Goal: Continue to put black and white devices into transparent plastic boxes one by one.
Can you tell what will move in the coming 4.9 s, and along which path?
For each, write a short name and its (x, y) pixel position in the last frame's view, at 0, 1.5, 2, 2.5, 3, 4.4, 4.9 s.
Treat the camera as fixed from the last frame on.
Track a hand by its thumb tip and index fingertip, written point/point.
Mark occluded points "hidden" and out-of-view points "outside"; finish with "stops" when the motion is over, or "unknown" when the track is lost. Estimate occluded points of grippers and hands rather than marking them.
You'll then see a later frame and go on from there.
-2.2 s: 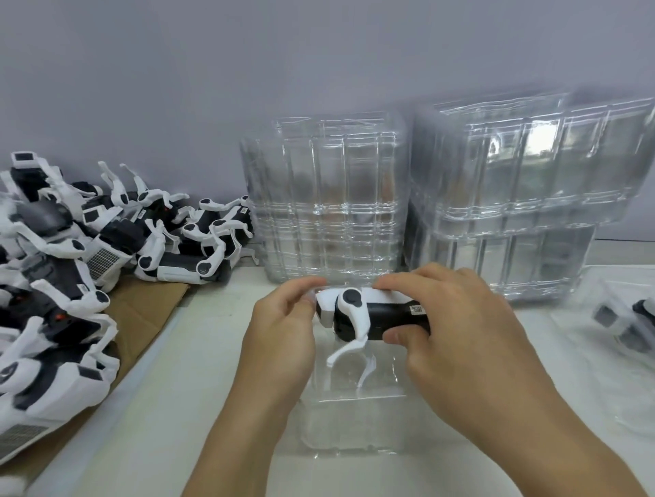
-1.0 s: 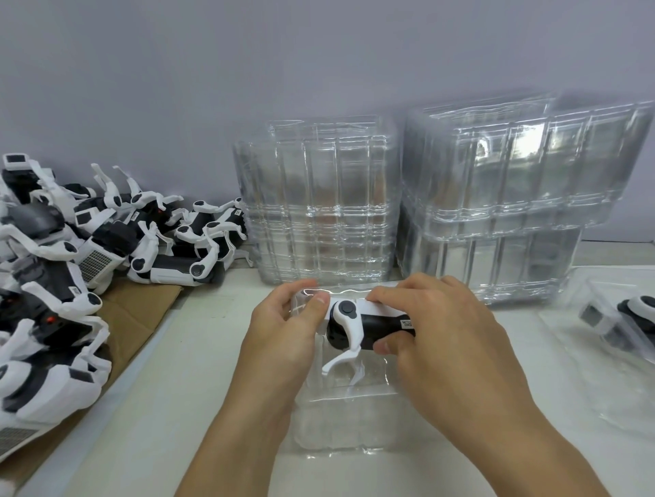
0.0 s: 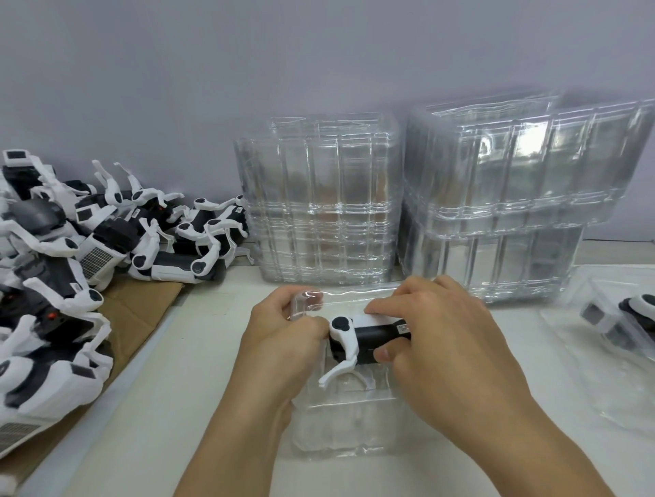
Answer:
black and white robot dog toy: (372, 337) (389, 335) (389, 337) (378, 331) (379, 331) (496, 327) (496, 327)
clear plastic tray: (368, 394) (391, 377) (393, 378) (365, 389) (368, 391) (535, 376) (535, 376)
left hand: (327, 324)/(328, 291) (361, 317)/(354, 322) (367, 323)/(356, 323) (336, 279)/(334, 271) (333, 286)/(338, 281) (332, 298)/(359, 312) (326, 287)/(356, 285)
right hand: (385, 336)/(368, 323) (422, 313)/(438, 313) (421, 322)/(444, 319) (328, 316)/(341, 300) (333, 316)/(342, 308) (359, 317)/(330, 302) (343, 345)/(280, 289)

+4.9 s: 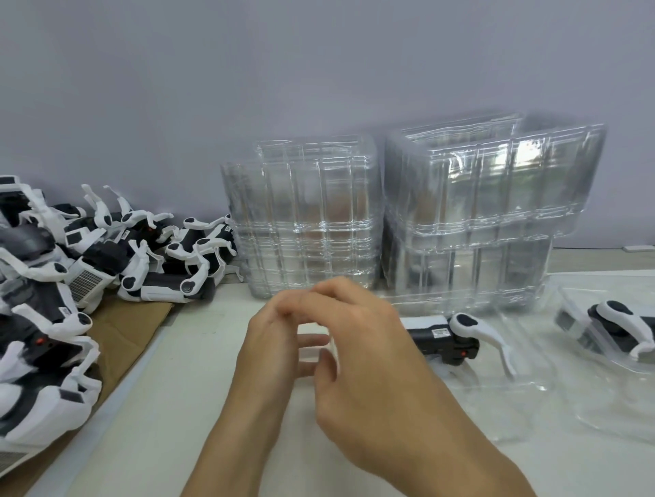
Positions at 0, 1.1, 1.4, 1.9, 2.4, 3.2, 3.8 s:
black and white robot dog toy: (428, 339) (380, 360) (374, 354) (370, 318) (325, 267) (289, 255) (288, 256)
clear plastic tray: (471, 381) (395, 398) (392, 394) (377, 349) (334, 270) (268, 272) (267, 275)
left hand: (311, 304)/(340, 301) (452, 476)/(415, 337) (405, 425)/(386, 332) (399, 398)/(386, 300) (337, 337)/(316, 270) (222, 265)/(294, 261) (197, 263)/(274, 269)
right hand: (326, 360)/(264, 308) (402, 307)/(391, 287) (403, 297)/(390, 281) (406, 281)/(402, 250) (467, 241)/(425, 229) (311, 312)/(316, 271) (322, 313)/(322, 288)

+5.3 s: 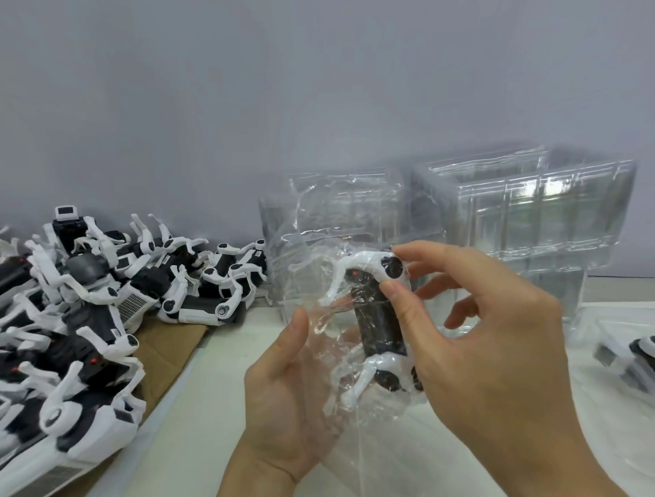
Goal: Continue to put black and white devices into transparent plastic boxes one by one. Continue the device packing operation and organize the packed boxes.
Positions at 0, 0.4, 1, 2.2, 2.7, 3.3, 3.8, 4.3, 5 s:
black and white robot dog toy: (377, 318) (312, 285) (331, 299) outside stops
clear plastic tray: (353, 313) (296, 302) (329, 321) outside stops
left hand: (294, 320)/(351, 318) (256, 292)/(325, 274) (320, 320)/(322, 287) (330, 326)/(344, 354) (314, 316)/(341, 331) (321, 328)/(344, 336) (331, 337)/(353, 344) (351, 333)/(365, 343) (346, 329)/(362, 337)
right hand: (382, 289)/(386, 250) (360, 320)/(358, 287) (421, 288)/(404, 268) (372, 327)/(340, 332) (382, 349)/(359, 328) (537, 335)/(528, 346) (521, 315)/(504, 314) (490, 219)/(502, 151) (493, 148)/(486, 137)

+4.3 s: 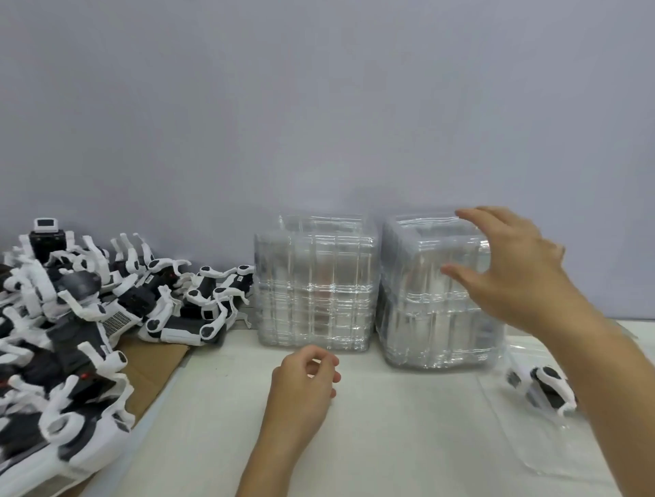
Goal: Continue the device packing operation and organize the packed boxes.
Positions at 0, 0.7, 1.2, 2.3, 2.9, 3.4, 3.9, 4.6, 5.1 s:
clear plastic tray: (440, 236) (443, 233) (440, 138) (348, 344) (361, 393) (362, 418) (361, 433) stops
black and white robot dog toy: (182, 329) (182, 329) (182, 329) (182, 329) (182, 329) (182, 329) (203, 322) (298, 296) (359, 334)
left hand: (328, 355)/(340, 364) (325, 352)/(338, 359) (321, 346)/(337, 351) (279, 337)/(273, 352) (274, 375)/(269, 354) (242, 344)/(235, 316) (188, 341)/(217, 333) (273, 323)/(294, 333) (353, 363)/(366, 387)
right hand: (441, 268)/(451, 218) (445, 214)/(440, 206) (438, 163)/(439, 144) (402, 327)/(401, 292) (410, 362)/(393, 330) (408, 344)/(398, 339) (394, 358)/(390, 343) (402, 307)/(382, 307) (397, 290)/(359, 321)

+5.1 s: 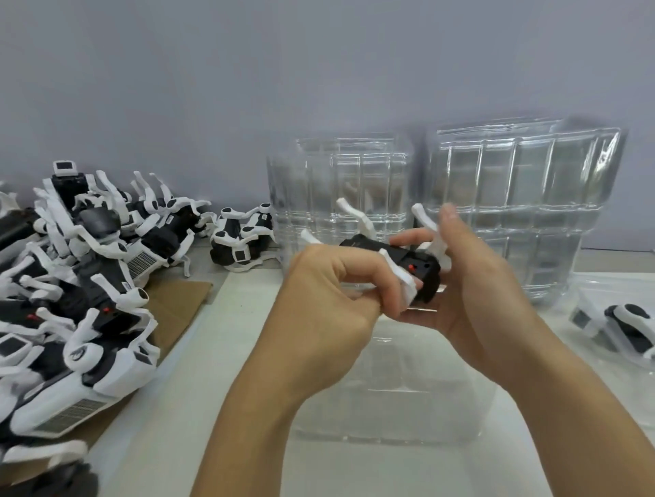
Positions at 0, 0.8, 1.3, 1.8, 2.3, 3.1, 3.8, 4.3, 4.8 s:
black and white robot dog toy: (389, 264) (374, 257) (393, 256) (375, 313) (376, 315) (374, 323) stops
left hand: (382, 296)/(396, 321) (326, 219)/(331, 209) (288, 257)/(296, 243) (320, 287)/(343, 288) (341, 282)/(351, 284) (337, 297)/(347, 283) (337, 303)/(342, 285) (336, 322)/(343, 289) (360, 331)/(356, 307)
right hand: (438, 208)/(389, 249) (404, 270)/(383, 233) (388, 283)/(379, 244) (387, 330)/(356, 302) (387, 329)/(360, 310) (384, 331)/(364, 317) (391, 336)/(367, 314) (386, 335)/(357, 294) (384, 338)/(359, 304)

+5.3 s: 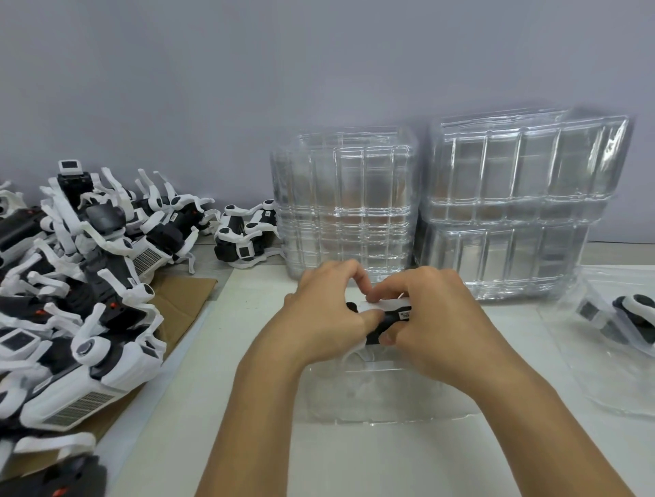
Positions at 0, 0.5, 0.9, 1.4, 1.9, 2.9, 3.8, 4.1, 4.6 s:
clear plastic tray: (389, 369) (389, 369) (397, 352) (396, 347) (388, 360) (391, 369) (403, 353) (403, 354) (397, 367)
black and white robot dog toy: (387, 320) (393, 321) (394, 314) (389, 312) (379, 312) (366, 314) (397, 317) (392, 318) (379, 317)
left hand: (384, 308)/(375, 292) (380, 299)/(363, 299) (378, 301)/(363, 297) (352, 259)/(351, 264) (347, 260)/(357, 265) (346, 263)/(365, 268) (347, 259)/(364, 268) (347, 260)/(364, 267) (347, 266)/(366, 269)
right hand: (387, 330)/(361, 295) (415, 310)/(422, 282) (414, 303)/(424, 293) (412, 306)/(415, 285) (357, 289)/(350, 289) (364, 300)/(339, 291) (419, 290)/(412, 289) (403, 286)/(390, 275) (348, 306)/(343, 296)

